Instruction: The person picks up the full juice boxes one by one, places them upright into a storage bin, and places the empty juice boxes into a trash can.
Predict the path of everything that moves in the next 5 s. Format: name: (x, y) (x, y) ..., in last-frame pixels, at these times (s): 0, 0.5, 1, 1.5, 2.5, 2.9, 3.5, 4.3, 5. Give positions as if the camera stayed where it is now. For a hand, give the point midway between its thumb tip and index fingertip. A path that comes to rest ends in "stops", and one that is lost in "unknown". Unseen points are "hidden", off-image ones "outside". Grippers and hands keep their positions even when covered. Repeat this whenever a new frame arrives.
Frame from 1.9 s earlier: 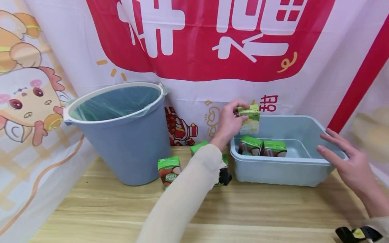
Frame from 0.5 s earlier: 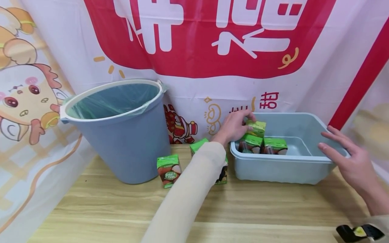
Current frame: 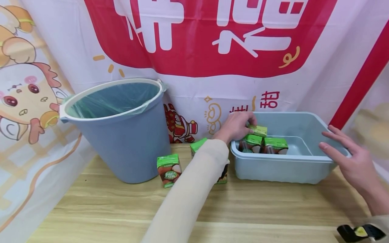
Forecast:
left hand: (251, 129) (252, 125) (255, 125) (255, 134) (163, 121) (122, 119) (103, 116) (106, 118) (107, 118)
right hand: (317, 137) (317, 137) (318, 138) (317, 138) (318, 139) (318, 139) (318, 138) (312, 125) (250, 144)

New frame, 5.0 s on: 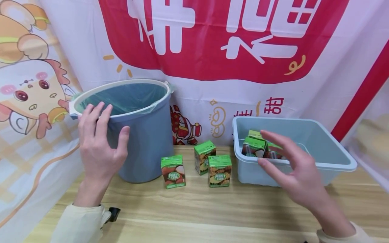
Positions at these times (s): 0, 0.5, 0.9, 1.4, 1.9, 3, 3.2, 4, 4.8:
green pineapple juice box: (219, 171) (219, 171) (219, 171) (218, 171) (215, 173) (211, 174) (210, 174) (207, 174) (195, 153)
right hand: (256, 147) (230, 164) (219, 171) (218, 175) (215, 172) (209, 169) (209, 169) (204, 167) (197, 143)

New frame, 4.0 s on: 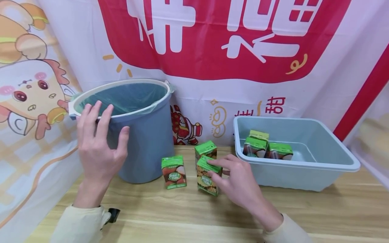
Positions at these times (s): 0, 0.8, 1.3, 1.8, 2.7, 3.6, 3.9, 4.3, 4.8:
green pineapple juice box: (208, 175) (198, 154) (190, 123) (180, 97) (156, 82) (141, 92) (137, 95) (139, 98) (140, 103)
right hand: (205, 168) (198, 144) (198, 113) (190, 85) (166, 71) (149, 88) (149, 92) (143, 95) (140, 100)

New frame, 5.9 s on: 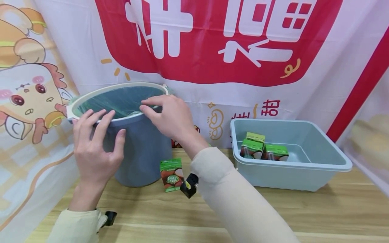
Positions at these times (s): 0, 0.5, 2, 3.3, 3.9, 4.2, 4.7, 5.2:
green and red lychee juice box: (172, 175) (172, 175) (172, 175) (174, 174) (177, 166) (179, 163) (180, 156) (180, 147)
right hand: (140, 106) (149, 118) (169, 162) (171, 160) (177, 153) (180, 150) (185, 143) (189, 137)

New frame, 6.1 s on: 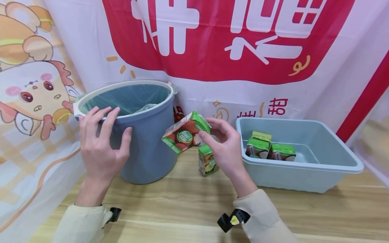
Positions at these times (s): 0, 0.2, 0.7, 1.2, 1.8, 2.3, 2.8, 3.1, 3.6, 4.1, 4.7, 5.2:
green and red lychee juice box: (185, 134) (186, 128) (186, 108) (179, 89) (157, 88) (149, 94) (148, 97) (149, 98) (149, 101) hidden hidden hidden
right hand: (200, 126) (203, 122) (206, 104) (199, 87) (174, 82) (155, 89) (152, 93) (151, 96) (150, 98) (151, 98) (186, 103) (201, 125)

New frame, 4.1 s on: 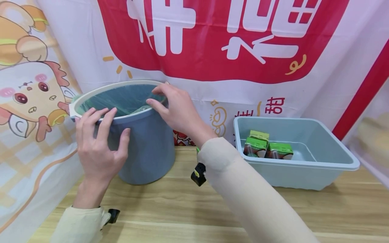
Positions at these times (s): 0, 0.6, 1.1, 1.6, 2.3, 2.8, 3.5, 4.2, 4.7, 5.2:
green pineapple juice box: (206, 160) (206, 160) (206, 160) (206, 160) (205, 162) (202, 162) (196, 151) (190, 138) (189, 120) (184, 95)
right hand: (148, 98) (183, 103) (199, 125) (197, 137) (194, 149) (193, 152) (194, 141) (198, 127) (201, 107) (202, 85)

